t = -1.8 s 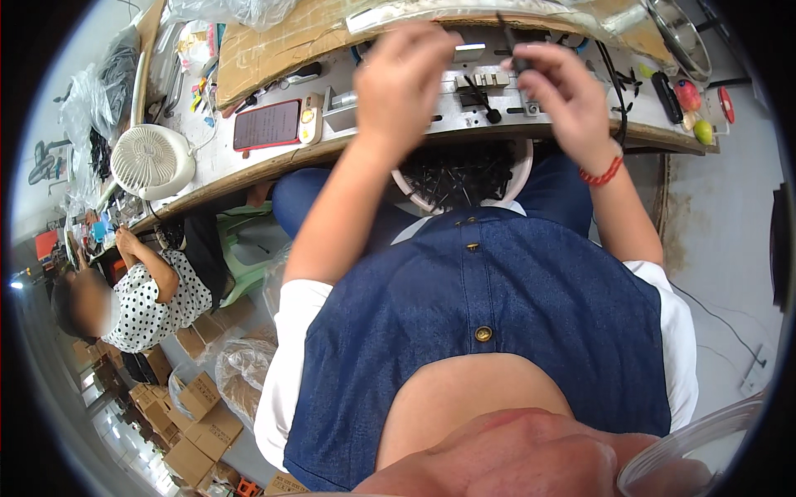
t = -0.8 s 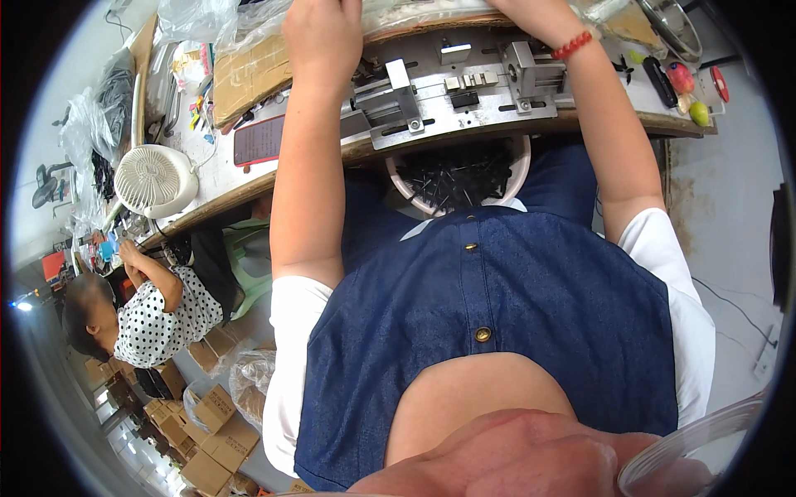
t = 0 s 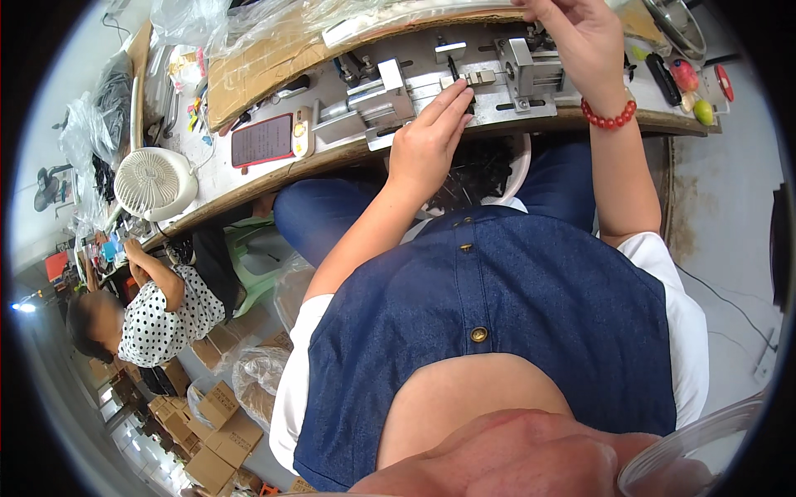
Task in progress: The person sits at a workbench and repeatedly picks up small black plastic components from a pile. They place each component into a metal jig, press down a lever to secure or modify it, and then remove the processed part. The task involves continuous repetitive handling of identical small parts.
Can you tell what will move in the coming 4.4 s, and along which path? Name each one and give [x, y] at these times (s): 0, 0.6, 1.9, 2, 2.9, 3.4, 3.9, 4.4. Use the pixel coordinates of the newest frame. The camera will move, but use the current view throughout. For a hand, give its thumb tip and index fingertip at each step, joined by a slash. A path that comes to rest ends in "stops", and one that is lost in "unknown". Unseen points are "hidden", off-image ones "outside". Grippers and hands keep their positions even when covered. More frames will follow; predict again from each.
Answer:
black plastic stem with round head: hidden hidden hidden hidden hidden outside [426, 39] [461, 78]
left hand: [471, 119]/[473, 96] outside [371, 21]/outside [372, 18]/outside outside outside [427, 74]/[435, 50] [468, 119]/[473, 99]
right hand: outside [479, 118]/[471, 106] outside outside outside outside outside [519, 18]/outside

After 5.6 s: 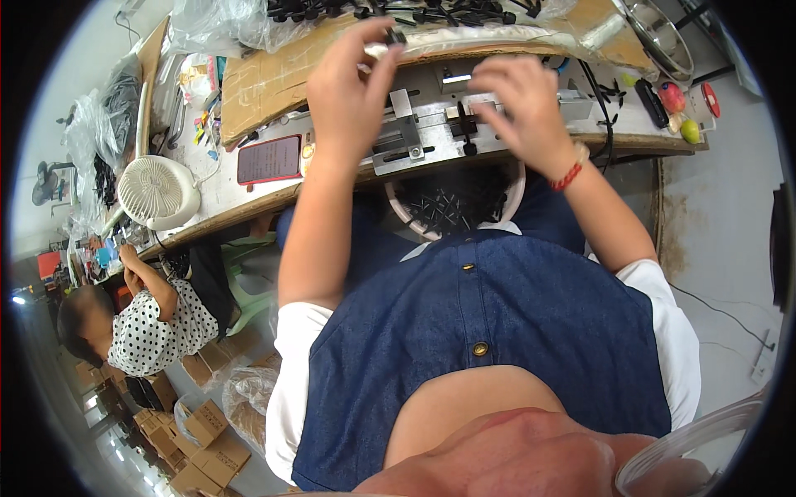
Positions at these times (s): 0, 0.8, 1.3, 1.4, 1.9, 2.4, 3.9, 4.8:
black plastic stem with round head: [394, 37] [460, 109] [465, 137] [465, 137] hidden hidden hidden hidden
black plastic stem with round head: hidden hidden [486, 118] [479, 127] [462, 115] hidden hidden hidden
black plastic stem with round head: hidden hidden hidden hidden hidden hidden [400, 37] [459, 115]
left hand: [400, 54]/[395, 31] [471, 146]/[475, 128] [404, 67]/[416, 47] [358, 27]/[373, 14] [369, 32]/[371, 20] [472, 151]/[477, 133] [405, 59]/[408, 37] [464, 136]/[466, 110]
right hand: [475, 103]/[476, 86] outside [499, 143]/[492, 126] [491, 152]/[484, 137] [476, 142]/[468, 128] [502, 10]/[510, 6] [483, 84]/[485, 71] [559, 45]/[546, 40]

